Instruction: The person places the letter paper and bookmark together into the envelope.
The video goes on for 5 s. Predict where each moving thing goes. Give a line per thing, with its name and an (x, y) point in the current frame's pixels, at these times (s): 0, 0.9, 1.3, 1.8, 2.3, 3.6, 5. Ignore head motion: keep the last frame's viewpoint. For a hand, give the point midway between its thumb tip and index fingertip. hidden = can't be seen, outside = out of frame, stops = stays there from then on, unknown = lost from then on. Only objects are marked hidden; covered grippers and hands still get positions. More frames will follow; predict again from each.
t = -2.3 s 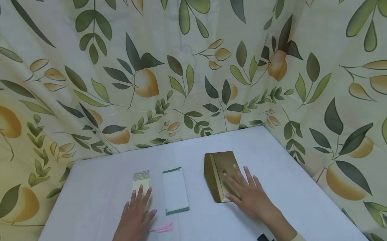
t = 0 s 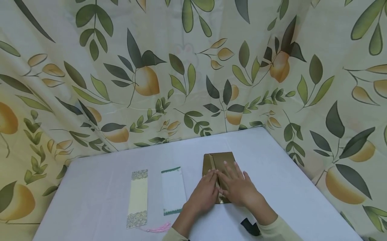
left hand: (224, 179) (217, 180) (217, 180) (215, 180) (216, 181) (216, 180) (206, 173)

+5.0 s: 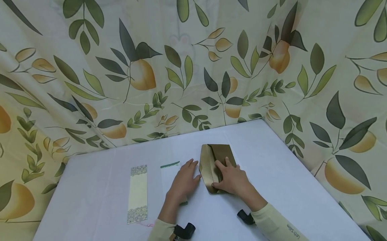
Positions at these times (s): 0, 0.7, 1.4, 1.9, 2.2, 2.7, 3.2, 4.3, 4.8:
left hand: (206, 168) (193, 165) (178, 168) (173, 173) (175, 175) (175, 179) (177, 184) (177, 181) (177, 175)

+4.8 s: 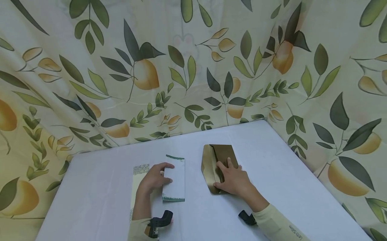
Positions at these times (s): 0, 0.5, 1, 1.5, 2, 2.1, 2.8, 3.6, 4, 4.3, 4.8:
white letter paper with green edges: (174, 179) (174, 174) (180, 169) (185, 169) (193, 170) (194, 170) (196, 169) (199, 168) (202, 169) stops
left hand: (179, 174) (179, 169) (183, 164) (188, 164) (196, 165) (197, 165) (198, 164) (200, 164) (203, 165) stops

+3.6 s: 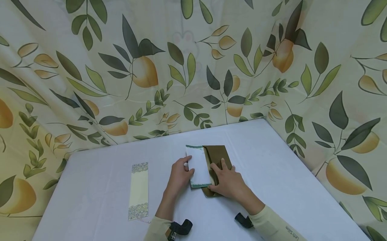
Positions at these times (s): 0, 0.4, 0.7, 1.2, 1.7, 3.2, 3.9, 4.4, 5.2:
white letter paper with green edges: (198, 167) (201, 167) (201, 167) (202, 168) (203, 168) (205, 170) (208, 170) (209, 171) (211, 177)
left hand: (200, 163) (202, 164) (203, 165) (203, 164) (204, 165) (209, 168) (215, 171) (216, 172) (218, 173)

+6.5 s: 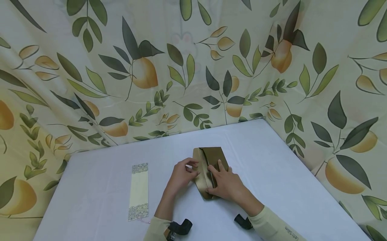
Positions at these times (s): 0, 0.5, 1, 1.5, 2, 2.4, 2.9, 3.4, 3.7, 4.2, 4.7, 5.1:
cream bookmark with pink tassel: (139, 190) (139, 190) (139, 190) (139, 190) (139, 190) (139, 190) (138, 190) (140, 189) (140, 189) (140, 186) (148, 179) (153, 175)
left hand: (206, 167) (196, 167) (180, 166) (160, 166) (146, 169) (143, 172) (146, 175) (148, 176) (149, 177) (150, 173) (153, 169) (158, 166)

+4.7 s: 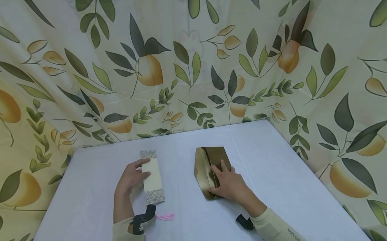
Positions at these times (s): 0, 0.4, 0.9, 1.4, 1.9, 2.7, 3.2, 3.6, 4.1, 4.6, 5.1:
cream bookmark with pink tassel: (152, 176) (157, 172) (165, 163) (165, 152) (154, 142) (174, 161) (182, 165) (191, 168) (197, 173) (200, 172) (201, 171)
left hand: (156, 167) (161, 163) (166, 156) (166, 146) (156, 140) (176, 153) (186, 157) (194, 161) (200, 166) stops

